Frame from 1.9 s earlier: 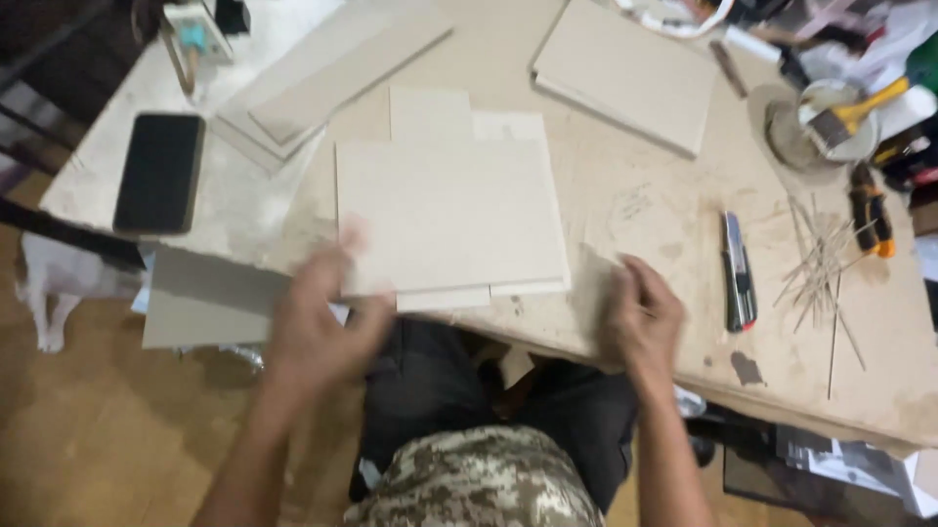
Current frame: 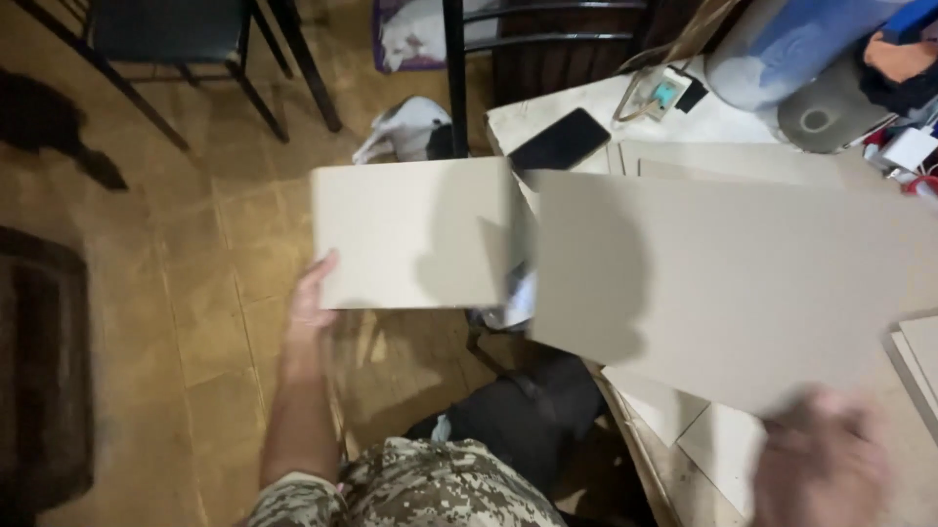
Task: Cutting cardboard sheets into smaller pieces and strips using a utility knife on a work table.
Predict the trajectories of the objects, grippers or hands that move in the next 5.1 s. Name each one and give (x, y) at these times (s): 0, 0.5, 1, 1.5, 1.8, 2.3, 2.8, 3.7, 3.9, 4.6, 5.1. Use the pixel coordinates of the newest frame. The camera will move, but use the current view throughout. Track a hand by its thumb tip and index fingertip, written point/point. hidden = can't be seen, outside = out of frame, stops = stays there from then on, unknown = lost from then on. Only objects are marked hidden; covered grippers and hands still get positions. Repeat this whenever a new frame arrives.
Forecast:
grey cardboard sheet: (415, 234) (454, 224) (479, 253) stops
beige cardboard sheet: (718, 290) (794, 414) outside outside outside outside outside outside outside hidden hidden
stack of cardboard sheets: (920, 366) (920, 366) (920, 366) (920, 366) (920, 366) outside outside outside outside outside outside
left hand: (339, 260)/(351, 252) (412, 251)/(400, 240) (381, 277)/(375, 272) (825, 347)/(848, 327) (873, 369)/(911, 329) (903, 369)/(896, 344) (916, 361)/(918, 339) outside outside outside outside

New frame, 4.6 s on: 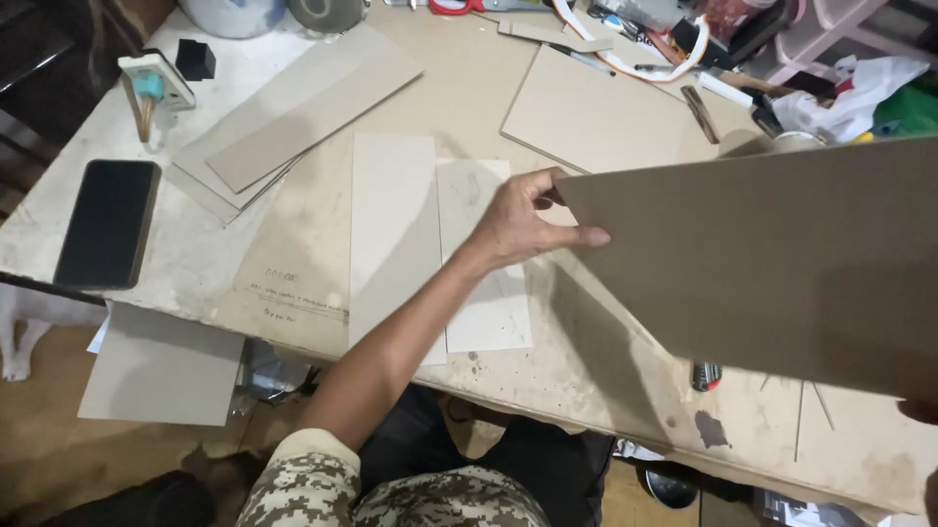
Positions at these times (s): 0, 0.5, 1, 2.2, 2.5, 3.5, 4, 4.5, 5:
stack of cardboard sheets: (762, 263) (755, 291) (729, 250) (677, 297) (666, 319) (662, 311) (730, 252) (725, 270) (723, 264)
left hand: (609, 236)/(590, 195) (626, 271)/(622, 189) (647, 244)/(643, 204) (630, 268)/(634, 227) (602, 288)/(557, 277) (613, 280)/(609, 245) (684, 255)/(679, 225) (666, 271)/(670, 258) (655, 271)/(660, 253)
right hand: (904, 385)/(880, 376) (894, 369)/(936, 350) (743, 335)/(762, 309) (755, 356)/(779, 344) (821, 413)/(862, 404) (761, 377)/(800, 363) (733, 335)/(743, 329) (728, 337)/(745, 321) (726, 337)/(728, 331)

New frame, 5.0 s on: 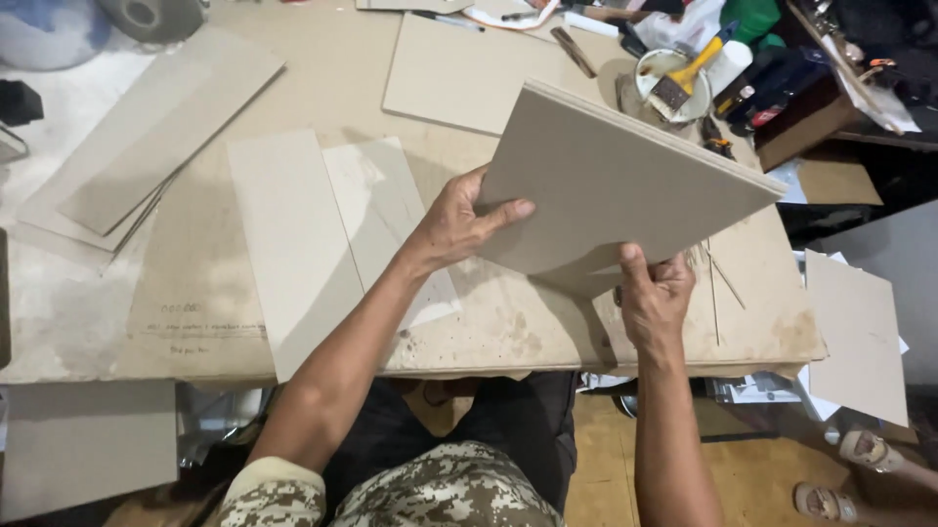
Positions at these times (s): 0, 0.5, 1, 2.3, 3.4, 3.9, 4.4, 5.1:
stack of cardboard sheets: (613, 183) (610, 175) (566, 199) (559, 221) (567, 222) (567, 226) (659, 140) (608, 173)
left hand: (537, 202)/(541, 185) (532, 203)/(529, 192) (520, 190)/(477, 115) (515, 199)/(475, 142) (456, 210)/(434, 161) (469, 224)/(438, 178) (532, 161)/(522, 132) (509, 193)/(518, 172)
right hand: (632, 250)/(634, 245) (633, 250)/(633, 251) (618, 207)/(620, 190) (612, 219)/(610, 208) (575, 191)/(602, 197) (574, 207)/(597, 203) (665, 224)/(674, 228) (621, 252)/(626, 264)

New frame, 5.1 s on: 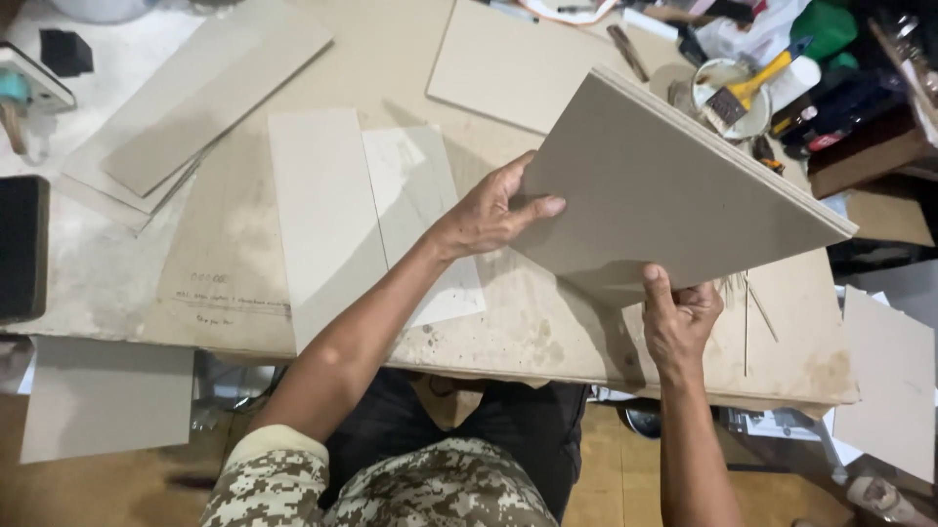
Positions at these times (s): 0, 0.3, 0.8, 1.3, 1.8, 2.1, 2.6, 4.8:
stack of cardboard sheets: (660, 190) (658, 184) (666, 176) (625, 186) (585, 213) (573, 211) (558, 193) (328, 268)
left hand: (558, 201)/(568, 181) (563, 206)/(539, 163) (589, 185)/(570, 157) (560, 175)/(547, 145) (536, 189)/(499, 162) (536, 188)/(524, 172) (491, 180)/(488, 160) (298, 237)/(287, 211)
right hand: (659, 271)/(662, 285) (658, 272)/(660, 272) (675, 239)/(682, 252) (664, 211)/(671, 207) (641, 223)/(647, 218) (613, 219)/(618, 218) (597, 225)/(603, 223) unknown

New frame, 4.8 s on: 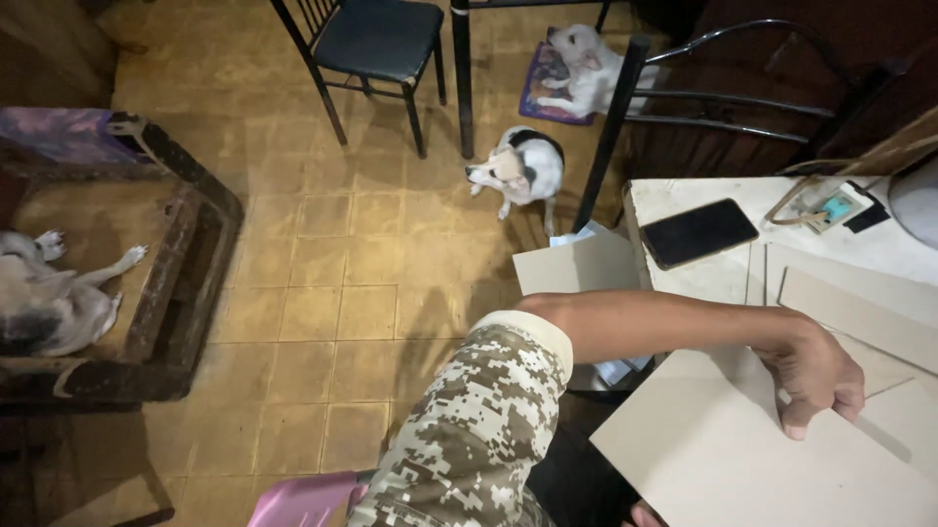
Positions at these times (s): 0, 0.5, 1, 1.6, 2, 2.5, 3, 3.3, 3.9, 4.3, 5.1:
stack of cardboard sheets: (762, 461) (777, 482) (788, 508) outside outside outside outside outside outside outside outside
left hand: (787, 428)/(818, 415) (814, 461)/(846, 464) (805, 433)/(830, 439) (897, 526)/outside outside outside outside outside outside outside outside

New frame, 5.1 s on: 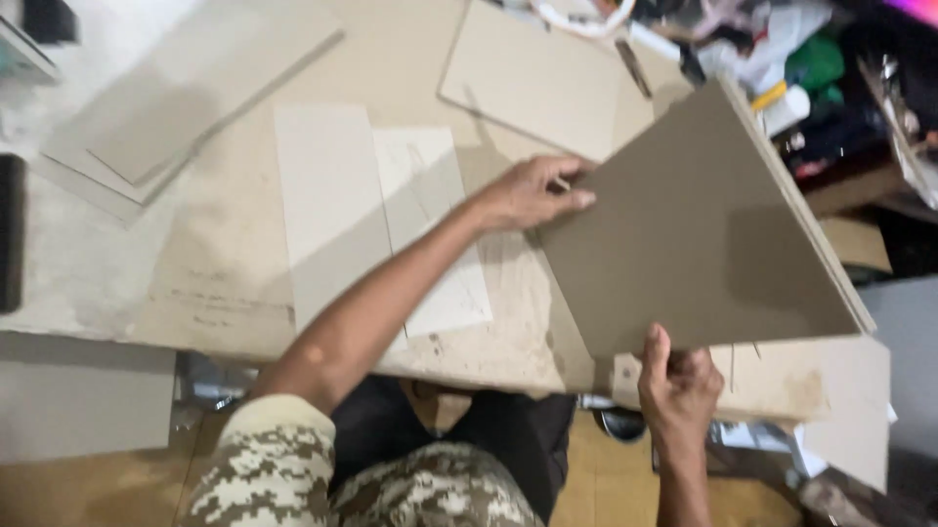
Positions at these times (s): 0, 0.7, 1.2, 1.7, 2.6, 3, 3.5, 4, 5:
stack of cardboard sheets: (701, 234) (656, 237) (639, 252) (624, 251) (683, 230) (677, 224) (679, 225) (679, 223) (703, 206)
left hand: (590, 192)/(602, 166) (571, 198)/(583, 166) (591, 189)/(600, 153) (590, 184)/(600, 152) (584, 193)/(591, 163) (574, 197)/(581, 168) (580, 197)/(583, 162) (582, 192)/(586, 163) (592, 198)/(595, 170)
right hand: (656, 324)/(668, 381) (652, 319)/(640, 350) (640, 334)/(636, 331) (635, 343)/(643, 334) (636, 336)/(632, 342) (634, 333)/(635, 349) (638, 335)/(638, 351) (659, 329)/(651, 357) (704, 316)/(739, 357)

